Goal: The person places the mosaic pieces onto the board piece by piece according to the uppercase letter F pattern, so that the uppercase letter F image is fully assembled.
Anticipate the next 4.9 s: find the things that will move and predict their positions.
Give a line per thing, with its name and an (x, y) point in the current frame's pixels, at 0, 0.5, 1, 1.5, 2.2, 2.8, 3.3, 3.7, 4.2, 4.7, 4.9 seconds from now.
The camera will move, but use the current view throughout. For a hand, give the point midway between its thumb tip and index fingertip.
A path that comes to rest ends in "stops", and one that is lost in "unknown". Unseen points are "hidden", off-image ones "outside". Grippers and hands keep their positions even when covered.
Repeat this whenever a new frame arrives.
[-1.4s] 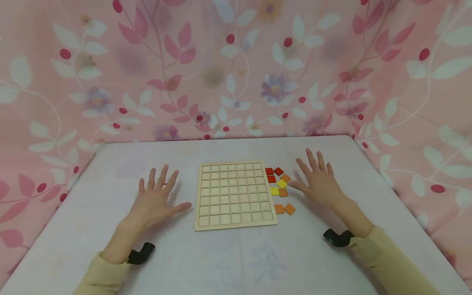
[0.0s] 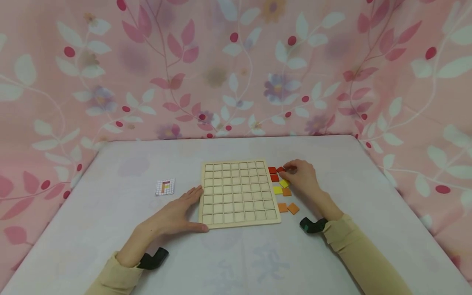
red square mosaic tile: (280, 170) (280, 170) (280, 169) (281, 168) (271, 166) (258, 163) (251, 163) (247, 166) (244, 170) stops
right hand: (281, 171) (282, 171) (282, 171) (283, 169) (272, 166) (258, 163) (252, 163) (248, 166) (244, 170) stops

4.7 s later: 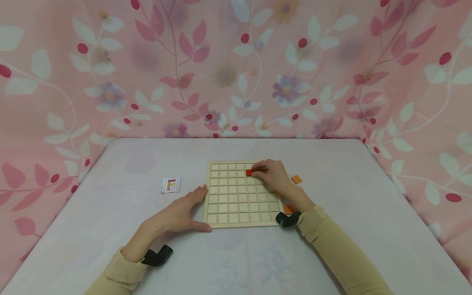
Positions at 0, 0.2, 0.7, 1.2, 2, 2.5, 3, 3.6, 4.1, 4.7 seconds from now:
right hand: (250, 172) (250, 172) (250, 172) (250, 171) (281, 163) (282, 168) (279, 171) (279, 172) (279, 172) (281, 167)

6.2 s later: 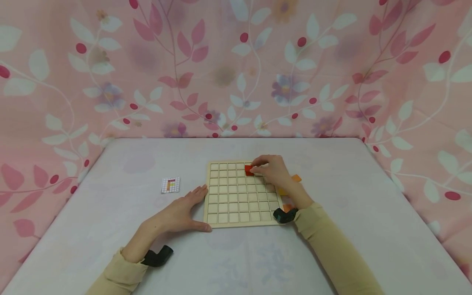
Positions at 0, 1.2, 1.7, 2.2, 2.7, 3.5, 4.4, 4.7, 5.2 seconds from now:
red square mosaic tile: (249, 168) (241, 172) stops
right hand: (250, 168) (241, 172) (241, 172) (241, 172) (241, 172) (252, 162) (283, 171) (285, 174) (282, 180)

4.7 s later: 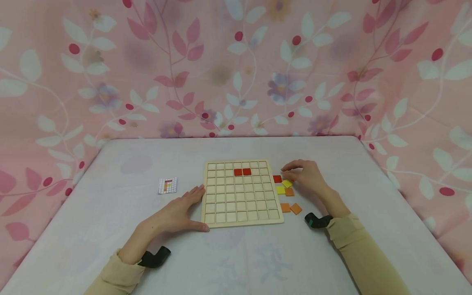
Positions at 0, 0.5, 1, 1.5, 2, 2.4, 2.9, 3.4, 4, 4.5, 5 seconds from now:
red square mosaic tile: (277, 179) (277, 179) (277, 178) (276, 178) (277, 177) (270, 171) (259, 169) (248, 169) (235, 169) (229, 170) (228, 172)
right hand: (282, 173) (279, 178) (279, 179) (279, 178) (280, 177) (273, 171) (261, 169) (250, 167) (237, 169) (230, 170) (229, 171)

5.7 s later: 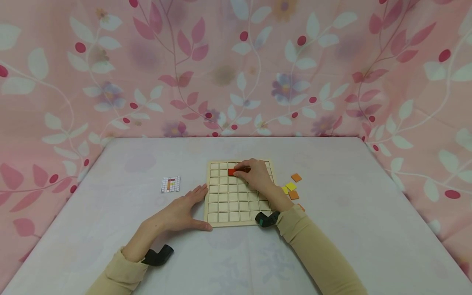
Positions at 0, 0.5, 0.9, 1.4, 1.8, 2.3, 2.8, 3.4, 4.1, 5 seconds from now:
right hand: (232, 171) (232, 171) (232, 171) (239, 161) (259, 165) (287, 169) (299, 172) (297, 178) (299, 178) (291, 172)

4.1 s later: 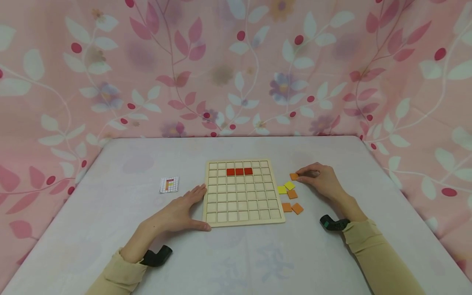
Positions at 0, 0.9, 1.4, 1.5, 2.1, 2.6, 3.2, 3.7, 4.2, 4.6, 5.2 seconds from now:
orange square mosaic tile: (294, 176) (287, 172) (264, 169) (261, 168) (244, 171) (234, 173) (231, 178) stops
right hand: (297, 177) (290, 172) (266, 168) (263, 168) (246, 170) (234, 174) (231, 178) (231, 180) (231, 180) (231, 180) (236, 170)

